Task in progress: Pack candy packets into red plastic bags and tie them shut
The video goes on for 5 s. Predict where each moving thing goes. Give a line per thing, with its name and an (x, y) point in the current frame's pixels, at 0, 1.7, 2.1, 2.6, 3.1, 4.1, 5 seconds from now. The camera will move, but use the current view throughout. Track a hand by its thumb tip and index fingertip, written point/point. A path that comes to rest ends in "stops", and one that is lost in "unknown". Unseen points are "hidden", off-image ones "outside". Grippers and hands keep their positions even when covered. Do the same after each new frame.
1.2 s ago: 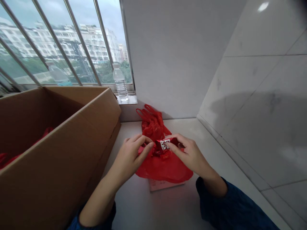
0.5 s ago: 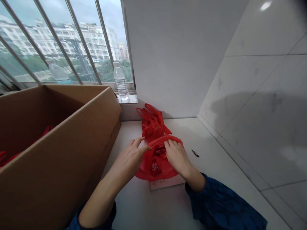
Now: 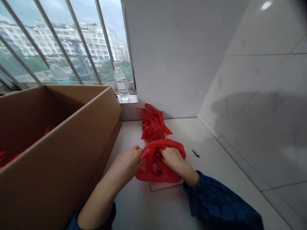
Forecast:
left hand: (143, 158)/(145, 158) (150, 156)/(153, 149) (148, 155)/(151, 146) (157, 152)/(156, 155) (155, 148)/(152, 154) (152, 145)/(148, 153) (159, 151)/(152, 156)
right hand: (164, 155)/(162, 155) (167, 148)/(163, 144) (167, 154)/(165, 150) (170, 155)/(164, 153) (167, 141)/(166, 147) (164, 144)/(160, 146) (166, 141)/(160, 150)

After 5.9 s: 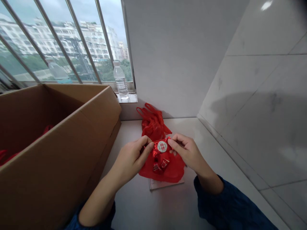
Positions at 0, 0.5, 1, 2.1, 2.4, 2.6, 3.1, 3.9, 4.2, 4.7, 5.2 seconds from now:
red candy packet with round white label: (162, 146) (162, 147) (163, 148) (163, 146) (163, 147) (163, 147) (163, 147) (172, 140) (166, 161) (166, 152) (164, 147)
left hand: (153, 144)/(151, 152) (153, 144)/(150, 152) (155, 145)/(152, 152) (158, 149)/(151, 157) (157, 149)/(150, 157) (158, 149)/(150, 157) (158, 150)/(149, 158) (148, 145)/(145, 150) (149, 144)/(146, 149) (155, 148)/(151, 152) (157, 143)/(151, 154)
right hand: (168, 140)/(172, 148) (168, 142)/(172, 149) (166, 142)/(168, 149) (167, 140)/(171, 149) (167, 141)/(172, 150) (168, 140)/(173, 151) (169, 139)/(176, 151) (179, 136)/(178, 143) (167, 153)/(175, 162) (173, 144)/(181, 156) (176, 140)/(171, 145)

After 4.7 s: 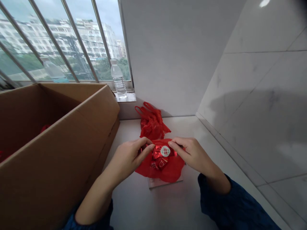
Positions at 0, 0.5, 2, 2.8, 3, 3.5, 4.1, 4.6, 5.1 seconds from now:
red candy packet with round white label: (165, 151) (162, 146) (163, 144) (160, 149) (160, 149) (163, 157) hidden hidden hidden
red candy packet with gold ends: hidden hidden hidden hidden hidden hidden hidden (163, 142) (157, 146)
left hand: (153, 147)/(149, 151) (155, 142)/(149, 153) (154, 145)/(152, 150) (163, 149)/(162, 149) (161, 148)/(161, 147) (141, 142)/(149, 143) (146, 144)/(150, 145) (151, 142)/(150, 147) (151, 140)/(147, 148)
right hand: (171, 143)/(179, 154) (174, 139)/(169, 144) (171, 142)/(168, 141) (167, 145)/(166, 146) (167, 144)/(166, 145) (167, 150)/(166, 152) (158, 147)/(155, 150) (164, 151)/(167, 144) (160, 152)/(163, 161)

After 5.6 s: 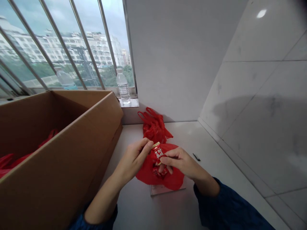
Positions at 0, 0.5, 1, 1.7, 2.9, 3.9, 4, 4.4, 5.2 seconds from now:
left hand: (153, 143)/(147, 155) (157, 148)/(148, 157) (159, 150)/(152, 158) (159, 149)/(155, 157) (158, 149)/(150, 158) (157, 148)/(152, 157) (158, 148)/(154, 156) stops
right hand: (160, 161)/(160, 171) (157, 165)/(158, 170) (157, 164)/(162, 174) (157, 163)/(164, 175) (156, 170)/(159, 173) (161, 158)/(166, 170) (161, 159)/(166, 171) (158, 161)/(161, 171) (159, 159)/(165, 173)

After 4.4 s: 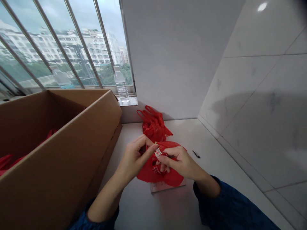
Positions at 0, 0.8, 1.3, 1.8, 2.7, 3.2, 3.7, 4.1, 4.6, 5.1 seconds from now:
left hand: (157, 145)/(152, 153) (157, 146)/(154, 153) (157, 146)/(157, 150) (156, 144)/(155, 152) (154, 145)/(157, 145) (157, 144)/(153, 152) (156, 145)/(148, 155) stops
right hand: (158, 159)/(161, 169) (158, 158)/(164, 170) (161, 153)/(166, 165) (160, 157)/(164, 164) (162, 152)/(156, 158) (159, 156)/(161, 154) (157, 162)/(163, 168) (158, 165)/(164, 170) (158, 167)/(164, 171) (156, 166)/(160, 168)

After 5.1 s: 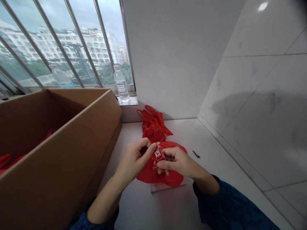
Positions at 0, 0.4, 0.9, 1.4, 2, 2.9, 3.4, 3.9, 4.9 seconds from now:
left hand: (156, 145)/(148, 156) (157, 145)/(148, 156) (157, 145)/(148, 157) (160, 150)/(160, 154) (156, 145)/(157, 148) (161, 151)/(164, 152) (154, 159)/(161, 152) (155, 156)/(159, 153) (159, 150)/(148, 160)
right hand: (156, 165)/(160, 168) (153, 160)/(157, 162) (154, 163)/(160, 165) (158, 165)/(167, 165) (166, 155)/(167, 164) (162, 153)/(160, 159) (166, 160)/(164, 163) (158, 157)/(155, 155) (167, 147)/(166, 151)

